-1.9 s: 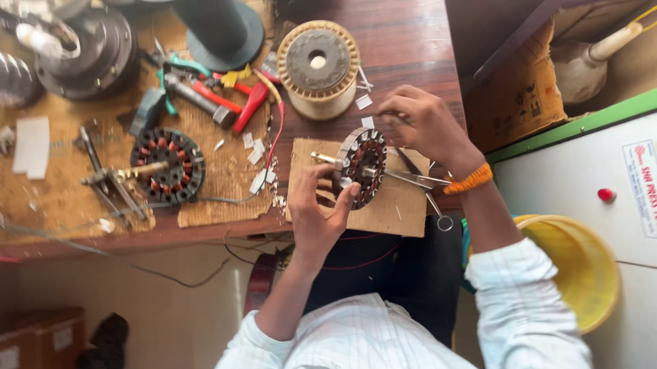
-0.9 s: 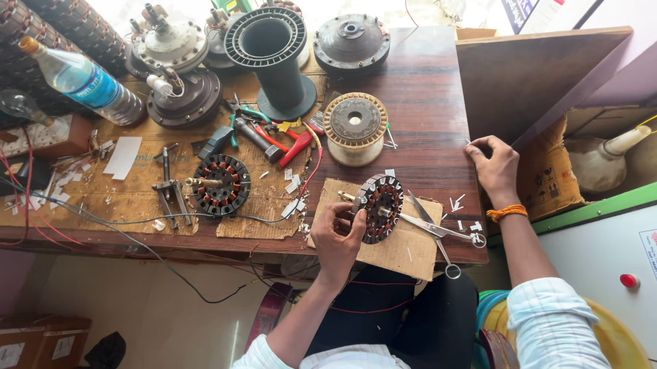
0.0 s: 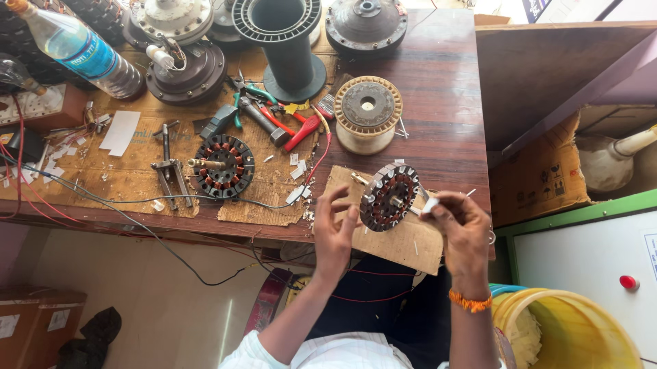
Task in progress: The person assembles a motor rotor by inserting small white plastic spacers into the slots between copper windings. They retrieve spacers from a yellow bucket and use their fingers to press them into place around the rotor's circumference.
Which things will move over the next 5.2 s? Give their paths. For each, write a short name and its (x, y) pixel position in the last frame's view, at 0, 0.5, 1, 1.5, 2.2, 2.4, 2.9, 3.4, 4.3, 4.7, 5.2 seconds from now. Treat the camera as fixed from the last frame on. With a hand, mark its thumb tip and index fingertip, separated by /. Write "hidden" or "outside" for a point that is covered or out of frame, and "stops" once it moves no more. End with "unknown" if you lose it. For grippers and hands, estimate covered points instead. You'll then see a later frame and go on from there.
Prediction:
copper-wound rotor with white slot inserts: (390, 198) (390, 198) (390, 198) (390, 198) (392, 191) (393, 188) (394, 196) (391, 197) (358, 212) (366, 200) (369, 201)
small white plastic spacer: (429, 206) (395, 257) (380, 261) (404, 229) (380, 201) (381, 202) (383, 205) hidden hidden hidden hidden
left hand: (357, 207)/(350, 188) (392, 269)/(395, 251) (380, 264)/(369, 263) (369, 236)/(367, 228) (382, 217)/(377, 180) (382, 216)/(378, 177) (385, 217)/(372, 185) (389, 213)/(370, 183) (349, 210)/(335, 192) (367, 198)/(354, 179) (371, 202)/(359, 179)
right hand: (433, 207)/(434, 198) (400, 247)/(400, 247) (382, 271)/(386, 261) (407, 233)/(413, 234) (387, 204)/(390, 204) (378, 200)/(383, 201) (389, 207)/(394, 201) (404, 207)/(405, 199) (427, 184)/(429, 172) (406, 166)/(412, 157) (410, 160)/(417, 153)

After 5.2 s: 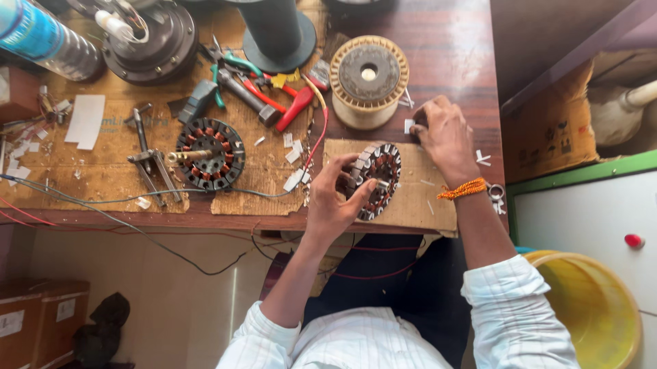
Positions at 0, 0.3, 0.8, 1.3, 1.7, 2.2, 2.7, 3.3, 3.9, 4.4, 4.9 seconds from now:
copper-wound rotor with white slot inserts: (374, 181) (374, 176) (376, 171) (376, 171) (376, 171) (376, 171) (373, 170) (374, 173) (376, 173) (378, 181) (375, 166)
small white plastic spacer: (410, 126) (416, 131) (378, 212) (378, 220) (394, 238) (384, 251) (370, 182) (370, 178) (369, 175) hidden hidden
left hand: (375, 182)/(361, 157) (371, 179)/(351, 148) (366, 215)/(364, 209) (372, 217)/(373, 211) (395, 263)/(394, 248) (396, 259)/(378, 256) (376, 199)/(354, 166) (374, 196)/(359, 159) (374, 201)/(360, 160) (354, 212)/(337, 175) (348, 214)/(351, 204)
right hand: (413, 128)/(420, 120) (425, 128)/(426, 124) (385, 198)/(377, 193) (385, 219)/(384, 209) (398, 234)/(399, 233) (389, 255)/(397, 249) (379, 182)/(383, 178) (369, 169)/(376, 170) (378, 172)/(380, 166) (589, 271)/(590, 273) (490, 301)/(502, 310)

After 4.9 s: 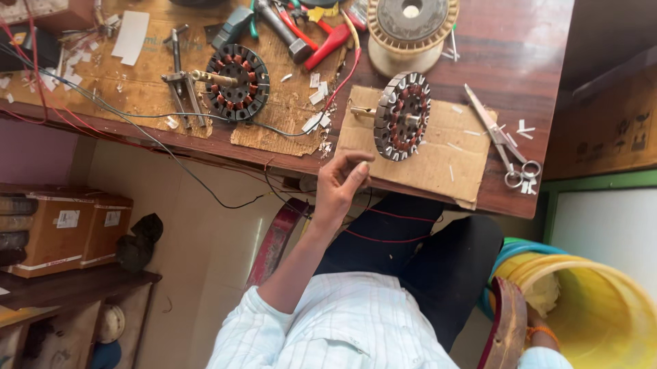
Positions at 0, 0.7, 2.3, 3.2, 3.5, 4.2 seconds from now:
small white plastic spacer: hidden hidden hidden (465, 230) (432, 242) (419, 234)
left hand: (366, 165)/(371, 157) (380, 181)/(386, 177) (446, 217)/(451, 219) (426, 205)/(415, 222) (418, 260)/(430, 239) (414, 242)/(403, 233)
right hand: (501, 290)/(512, 302) (507, 289)/(517, 276) unknown

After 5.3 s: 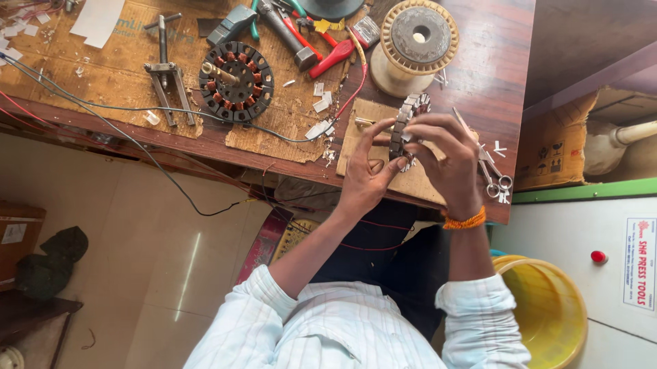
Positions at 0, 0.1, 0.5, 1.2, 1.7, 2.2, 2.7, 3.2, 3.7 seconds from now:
small white plastic spacer: (407, 136) (407, 135) (401, 141) (356, 196) (398, 223) (386, 214) (413, 169) (400, 154) hidden
left hand: (405, 162)/(392, 119) (404, 163)/(392, 121) (402, 169)/(390, 131) (329, 158)/(363, 150) (395, 237)/(395, 212) (392, 223)/(376, 216) (388, 174)/(386, 157) (408, 170)/(390, 131) (404, 173)/(388, 135)
right hand: (407, 143)/(413, 129) (408, 142)/(416, 126) (404, 145)/(408, 136) (362, 199)/(365, 189) (405, 224)/(408, 208) (389, 226)/(394, 214) (415, 178)/(418, 177) (404, 160)/(406, 155) (403, 159)/(406, 151)

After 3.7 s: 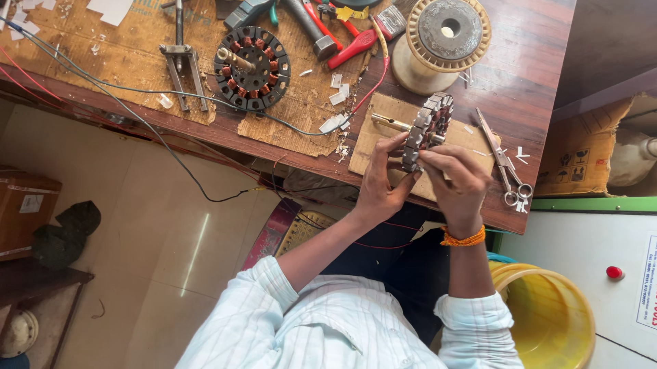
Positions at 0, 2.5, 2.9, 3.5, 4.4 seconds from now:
copper-wound rotor with white slot inserts: (428, 131) outside hidden hidden hidden
copper-wound rotor with teal rim: (251, 69) (251, 69) (251, 69) (254, 64) (341, 212)
left hand: (419, 173)/(405, 133) (387, 180)/(389, 160) (392, 174)/(390, 161) (279, 169)/(284, 170) (335, 248)/(339, 151)
right hand: (419, 159)/(423, 151) outside outside (269, 49)/(271, 40) (368, 232)/(356, 197)

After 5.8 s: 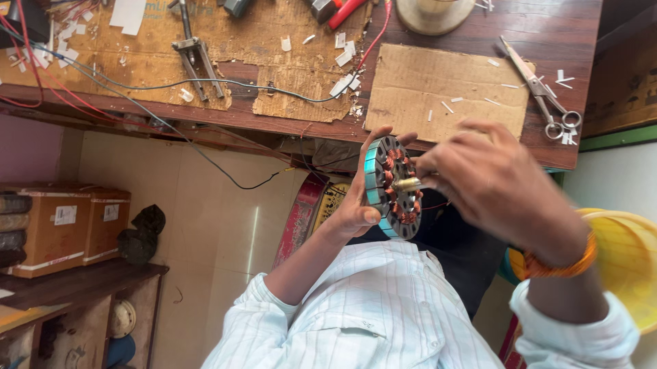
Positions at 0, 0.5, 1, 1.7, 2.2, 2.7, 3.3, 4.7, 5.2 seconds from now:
copper-wound rotor with teal rim: (392, 188) (377, 176) (382, 190) (391, 200) (394, 214) (419, 231) (451, 165) (468, 58) hidden
left hand: (372, 218)/(385, 124) (357, 213)/(370, 112) (379, 233)/(377, 127) (380, 248)/(396, 139) (387, 268)/(403, 155) (396, 256)/(438, 169) (451, 180)/(413, 110) (412, 115)/(409, 77) unknown
right hand: (425, 183)/(427, 171) (483, 123)/(480, 112) (429, 195)/(420, 178) (460, 172)/(447, 162) (433, 211)/(426, 203) (455, 217)/(455, 211) (447, 192)/(475, 158) (475, 111)/(518, 77) unknown

